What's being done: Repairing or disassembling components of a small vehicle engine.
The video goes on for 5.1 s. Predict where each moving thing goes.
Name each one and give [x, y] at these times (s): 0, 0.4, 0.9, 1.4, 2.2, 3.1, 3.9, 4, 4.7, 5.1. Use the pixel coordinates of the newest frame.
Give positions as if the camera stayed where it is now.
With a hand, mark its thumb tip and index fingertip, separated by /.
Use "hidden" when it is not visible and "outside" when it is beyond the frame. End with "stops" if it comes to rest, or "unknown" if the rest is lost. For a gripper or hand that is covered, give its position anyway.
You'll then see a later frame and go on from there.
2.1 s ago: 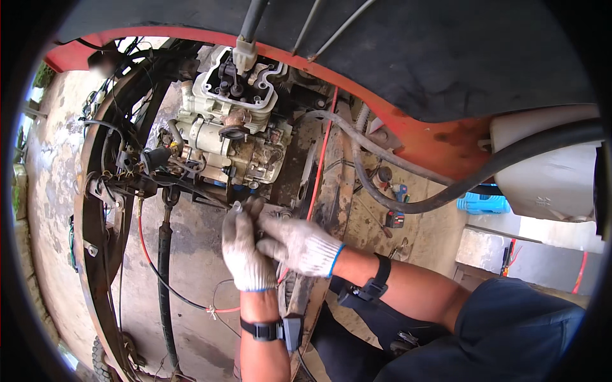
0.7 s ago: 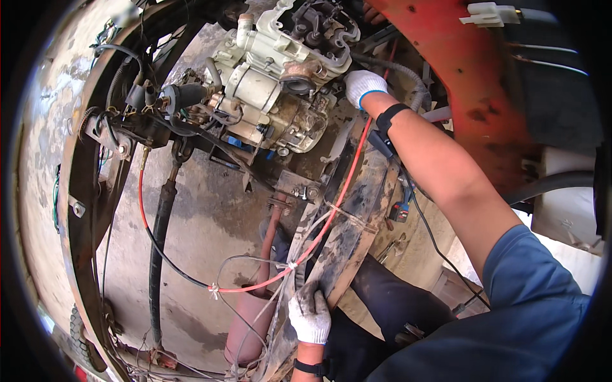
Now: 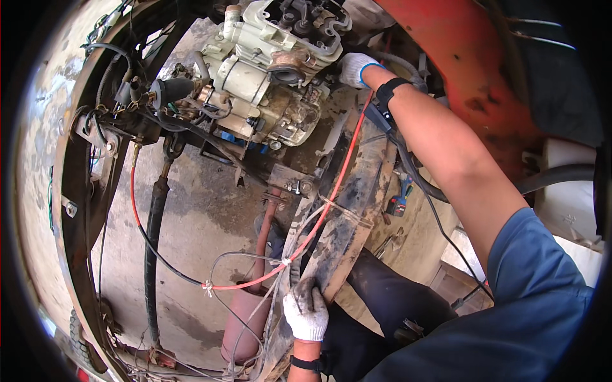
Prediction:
right hand: [346, 77]/[348, 75] [344, 74]/[346, 75] [351, 83]/[347, 84] [361, 85]/[346, 79] [359, 83]/[349, 79] [335, 85]/[338, 89] [333, 88]/[334, 88] [331, 91]/[333, 91] [323, 84]/[327, 80] [299, 106]/[311, 104]

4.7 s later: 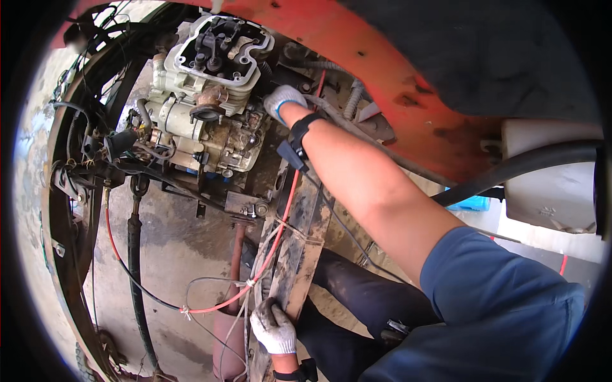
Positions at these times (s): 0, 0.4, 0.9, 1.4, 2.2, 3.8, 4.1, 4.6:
right hand: [270, 104]/[275, 99] [245, 132]/[260, 126] [271, 107]/[269, 103] [267, 83]/[271, 89] [262, 107]/[266, 109] [280, 132]/[278, 117] [283, 129]/[283, 119] [290, 141]/[290, 134]

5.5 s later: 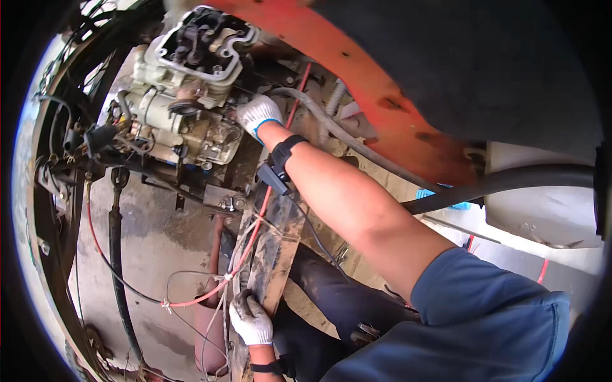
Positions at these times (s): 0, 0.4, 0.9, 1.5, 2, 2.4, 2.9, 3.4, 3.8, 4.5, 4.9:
small silver wrench: [239, 93] [233, 107] [243, 89] hidden hidden hidden hidden hidden hidden [236, 105] [247, 88]
right hand: [245, 114]/[248, 114] [237, 110]/[246, 91] [246, 95]/[249, 85] [246, 79]/[251, 85] [248, 73]/[259, 83] [250, 75]/[256, 83] [264, 63]/[250, 72] [261, 61]/[245, 71] [260, 74]/[249, 78] [236, 123]/[239, 122] [245, 112]/[251, 109]

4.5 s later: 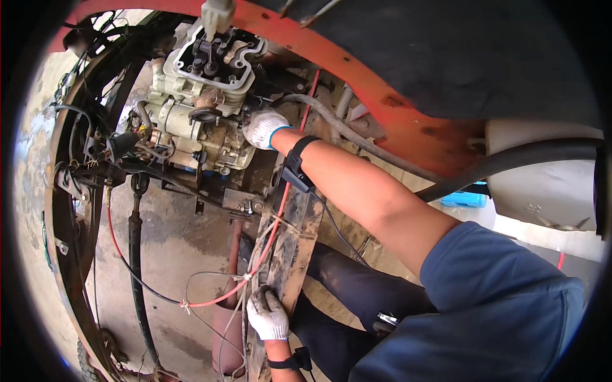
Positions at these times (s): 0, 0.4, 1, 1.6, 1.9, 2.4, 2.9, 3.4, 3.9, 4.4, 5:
small silver wrench: [251, 113] [260, 97] [268, 102] [225, 223] [235, 235] [270, 123] hidden hidden hidden hidden hidden
offset ring spanner: hidden hidden hidden hidden [239, 276] [280, 277] [277, 295] [261, 286] [262, 286] [266, 284] [245, 316]
left hand: [267, 294]/[267, 290] [266, 294]/[265, 289] [265, 293]/[264, 288] [252, 263]/[240, 249] [246, 286]/[235, 271] [275, 297]/[267, 280] [273, 305]/[264, 295] [265, 301]/[256, 293] [265, 299]/[257, 292] [266, 299]/[258, 292] [254, 321]/[243, 317]
right hand: [251, 130]/[254, 129] [259, 119]/[265, 116] [271, 122]/[274, 121] [247, 252]/[247, 237] [249, 240]/[254, 224] [266, 135]/[264, 143] [262, 94]/[264, 95] [260, 98]/[260, 98] [260, 96]/[260, 98] [263, 87]/[263, 84] [267, 76]/[264, 72]

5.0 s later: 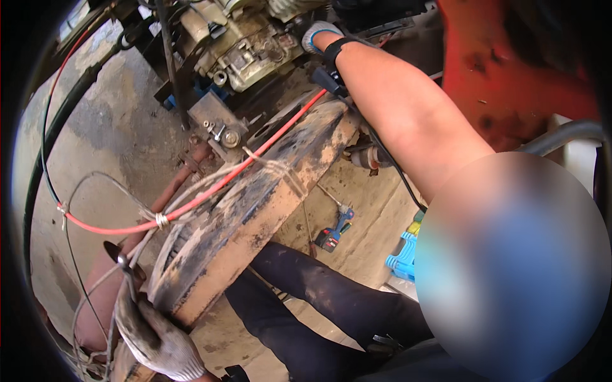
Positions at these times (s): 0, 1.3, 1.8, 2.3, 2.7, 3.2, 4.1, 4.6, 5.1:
offset ring spanner: [128, 280] [146, 265] [146, 263] [145, 263] [139, 264] [141, 264] stops
right hand: [312, 42]/[311, 38] [319, 45]/[318, 43] [316, 45]/[316, 42] [324, 44]/[321, 44] [331, 47]/[326, 46] [329, 46]/[326, 45] [328, 44]/[324, 43] [327, 46]/[325, 46] [324, 48]/[323, 46]

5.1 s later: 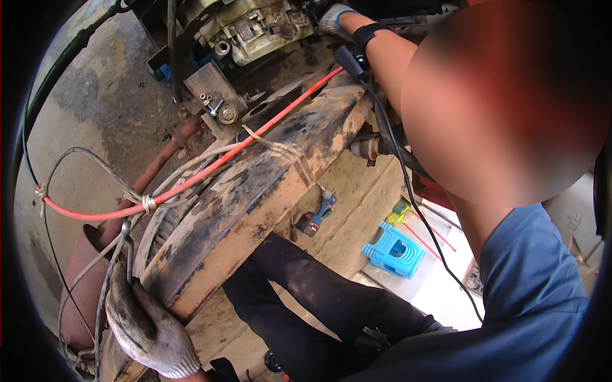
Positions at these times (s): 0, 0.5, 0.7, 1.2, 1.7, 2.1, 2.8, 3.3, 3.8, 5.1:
right hand: [330, 31]/[329, 29] [331, 32]/[327, 31] [335, 39]/[331, 35] [334, 30]/[331, 28] [344, 31]/[335, 29] [335, 33]/[331, 30] [329, 32]/[329, 28] [332, 30]/[329, 26] [340, 36]/[332, 31] [331, 30]/[332, 29]

